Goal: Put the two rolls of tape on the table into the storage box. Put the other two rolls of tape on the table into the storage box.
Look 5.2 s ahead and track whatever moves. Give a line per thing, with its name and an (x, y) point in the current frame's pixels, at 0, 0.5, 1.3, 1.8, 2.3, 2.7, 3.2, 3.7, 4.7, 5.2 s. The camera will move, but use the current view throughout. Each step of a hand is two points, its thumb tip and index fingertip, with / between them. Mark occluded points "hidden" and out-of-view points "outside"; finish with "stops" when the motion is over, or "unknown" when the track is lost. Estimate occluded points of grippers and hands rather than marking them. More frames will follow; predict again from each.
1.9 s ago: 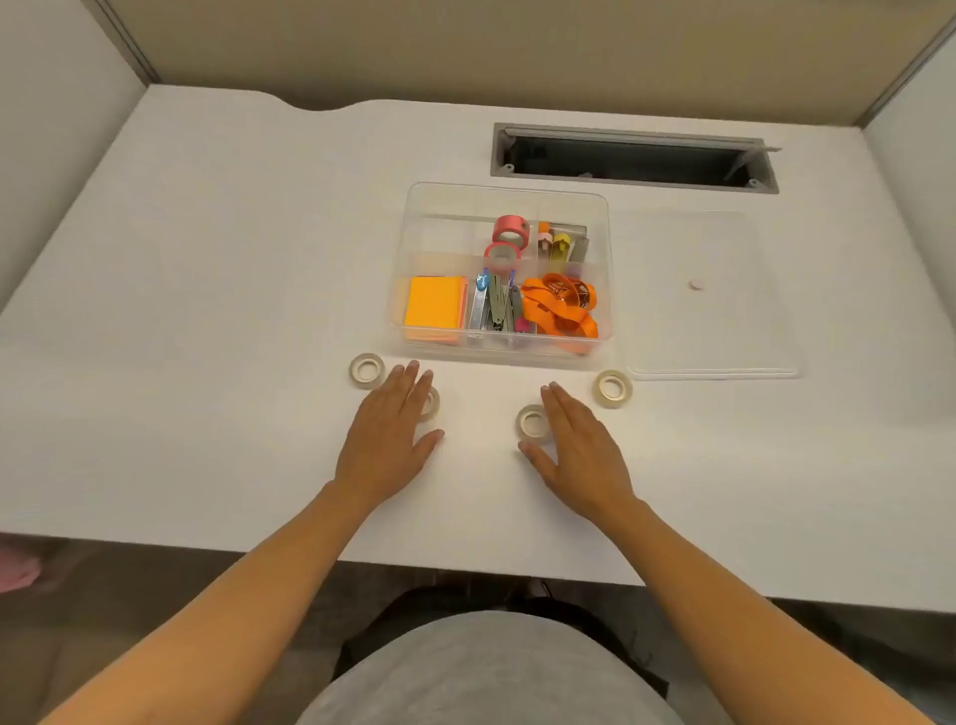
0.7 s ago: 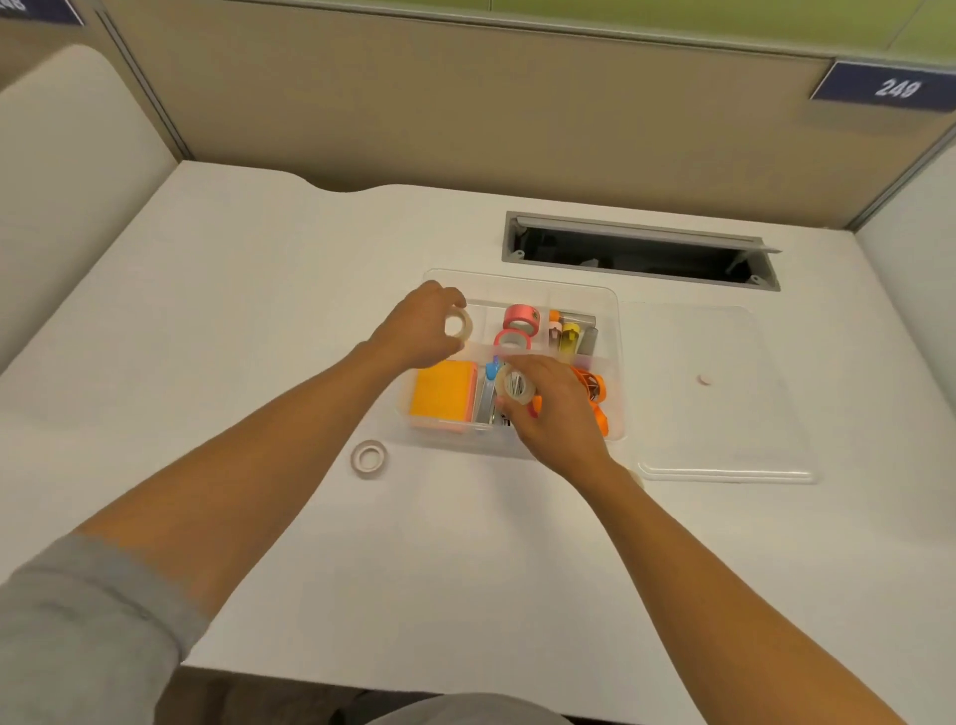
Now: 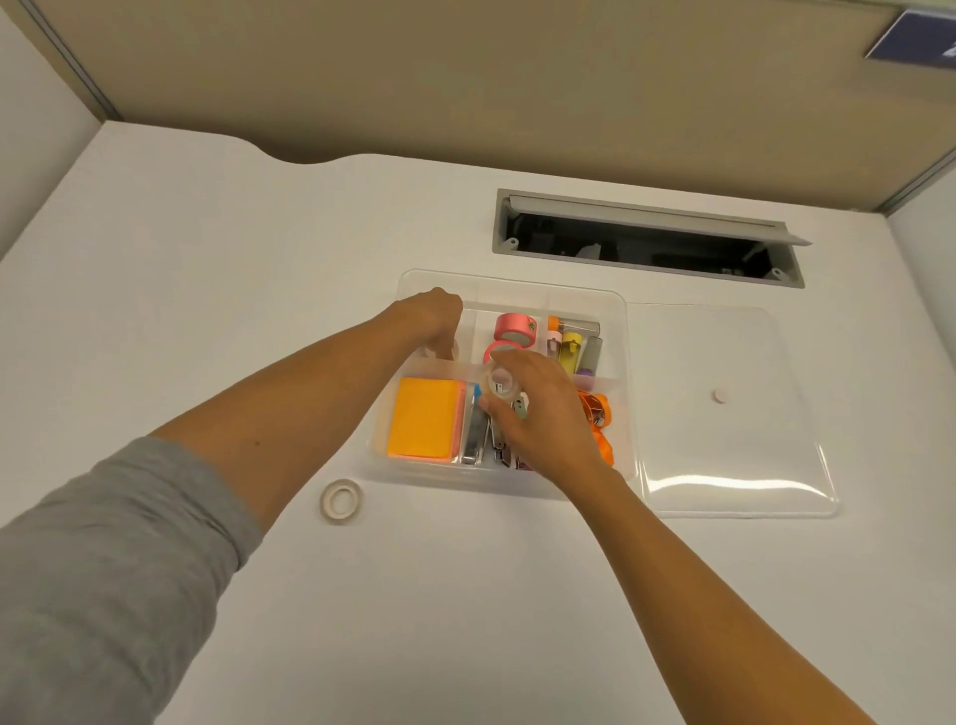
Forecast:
clear tape roll: (502, 383) (447, 331) (438, 350) (427, 348) (436, 348) stops
clear tape roll: (341, 501) (341, 501) (341, 501) (341, 501) (341, 501) (341, 501) (355, 522) (391, 544) (449, 296) (444, 304)
yellowish tape roll: (629, 530) (629, 530) (629, 530) (629, 530) (629, 530) (629, 530) (626, 535) (623, 539) (524, 344) (514, 344)
left hand: (451, 360)/(445, 332) (410, 314)/(396, 289) (402, 344)/(389, 313) (402, 342)/(388, 311) (404, 330)/(385, 305) (351, 440)/(337, 408) (365, 540)/(359, 494) (414, 558)/(405, 504) (466, 309)/(444, 274) (464, 313)/(445, 304)
right hand: (484, 393)/(493, 352) (460, 351)/(430, 313) (446, 354)/(416, 349) (439, 357)/(411, 347) (450, 348)/(403, 320) (557, 412)/(558, 380) (601, 547)/(628, 507) (598, 541)/(620, 512) (505, 347)/(525, 320) (497, 353)/(516, 320)

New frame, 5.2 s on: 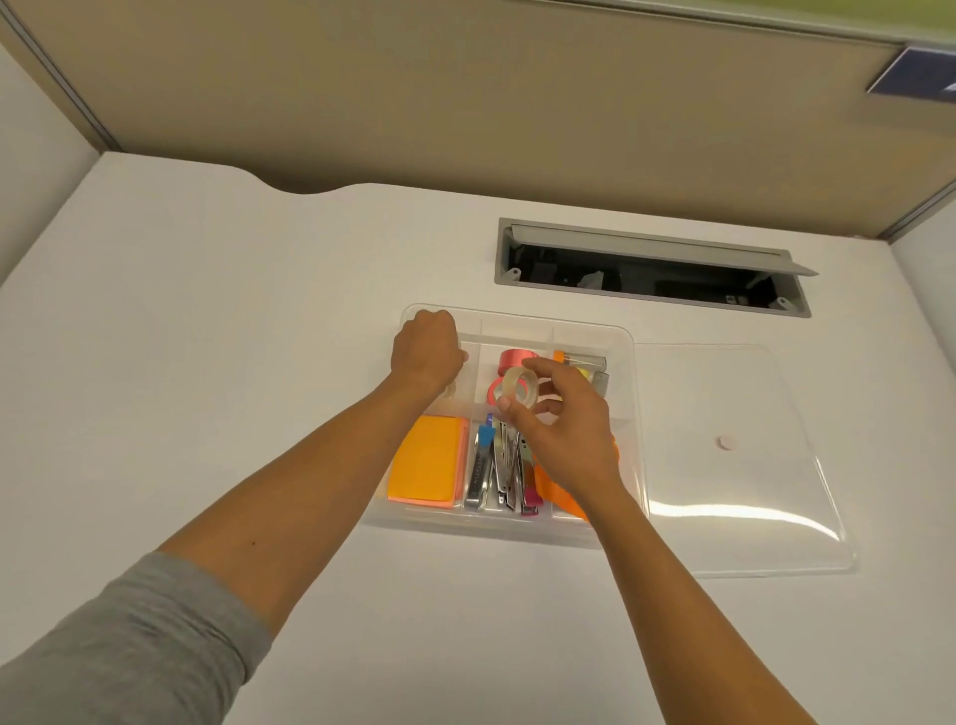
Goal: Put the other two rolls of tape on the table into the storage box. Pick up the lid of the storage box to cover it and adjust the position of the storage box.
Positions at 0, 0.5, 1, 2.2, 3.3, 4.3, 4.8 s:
yellowish tape roll: (518, 389) (490, 356) (442, 343) (441, 348) stops
clear plastic lid: (727, 447) (727, 447) (727, 447) (727, 447) (725, 448) (765, 321) (526, 396)
left hand: (466, 348)/(446, 340) (416, 329)/(413, 318) (399, 344)/(390, 335) (396, 343)/(388, 335) (377, 462)/(371, 445) (373, 427)/(372, 427) (325, 387)/(384, 405)
right hand: (502, 397)/(521, 362) (476, 367)/(485, 349) (455, 353)/(446, 338) (450, 351)/(446, 324) (733, 590)/(748, 580) (804, 461)/(819, 488) (702, 451)/(685, 451)

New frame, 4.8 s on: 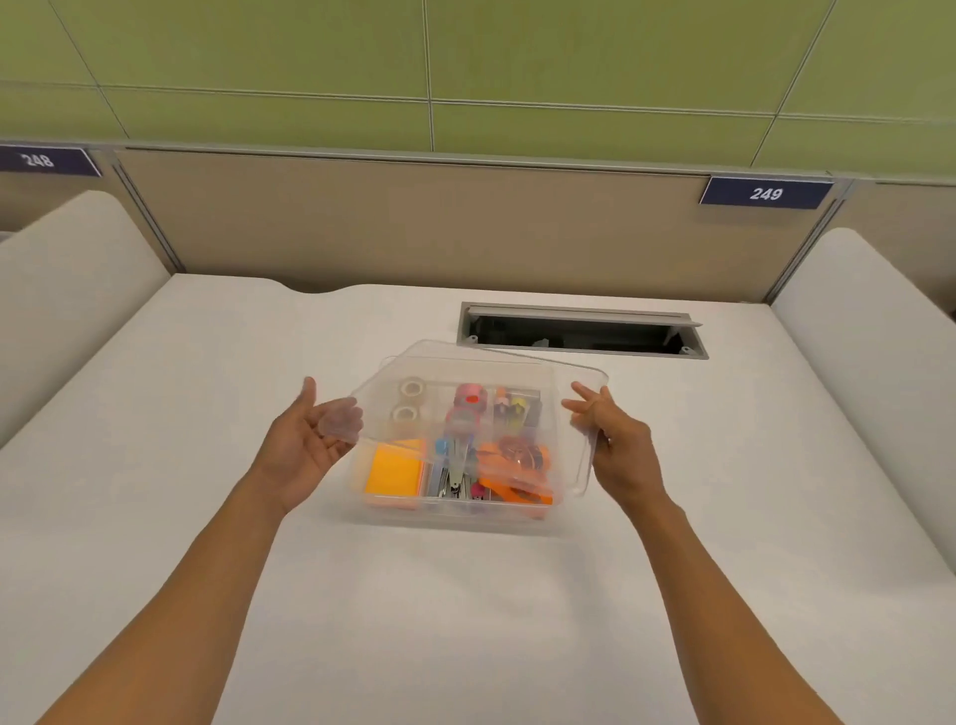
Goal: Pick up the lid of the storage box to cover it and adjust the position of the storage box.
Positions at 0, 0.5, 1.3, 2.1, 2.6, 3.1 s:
clear plastic lid: (469, 410) (452, 436) (458, 429) stops
left hand: (317, 381)/(357, 402) (338, 469)/(340, 460) (356, 470)/(352, 456) (372, 445)/(348, 423) (411, 387)/(387, 361) (412, 384)/(388, 358)
right hand: (582, 423)/(569, 423) (580, 460)/(556, 437) (557, 457)/(565, 433) (557, 436)/(566, 416) (520, 391)/(546, 368) (511, 389)/(545, 366)

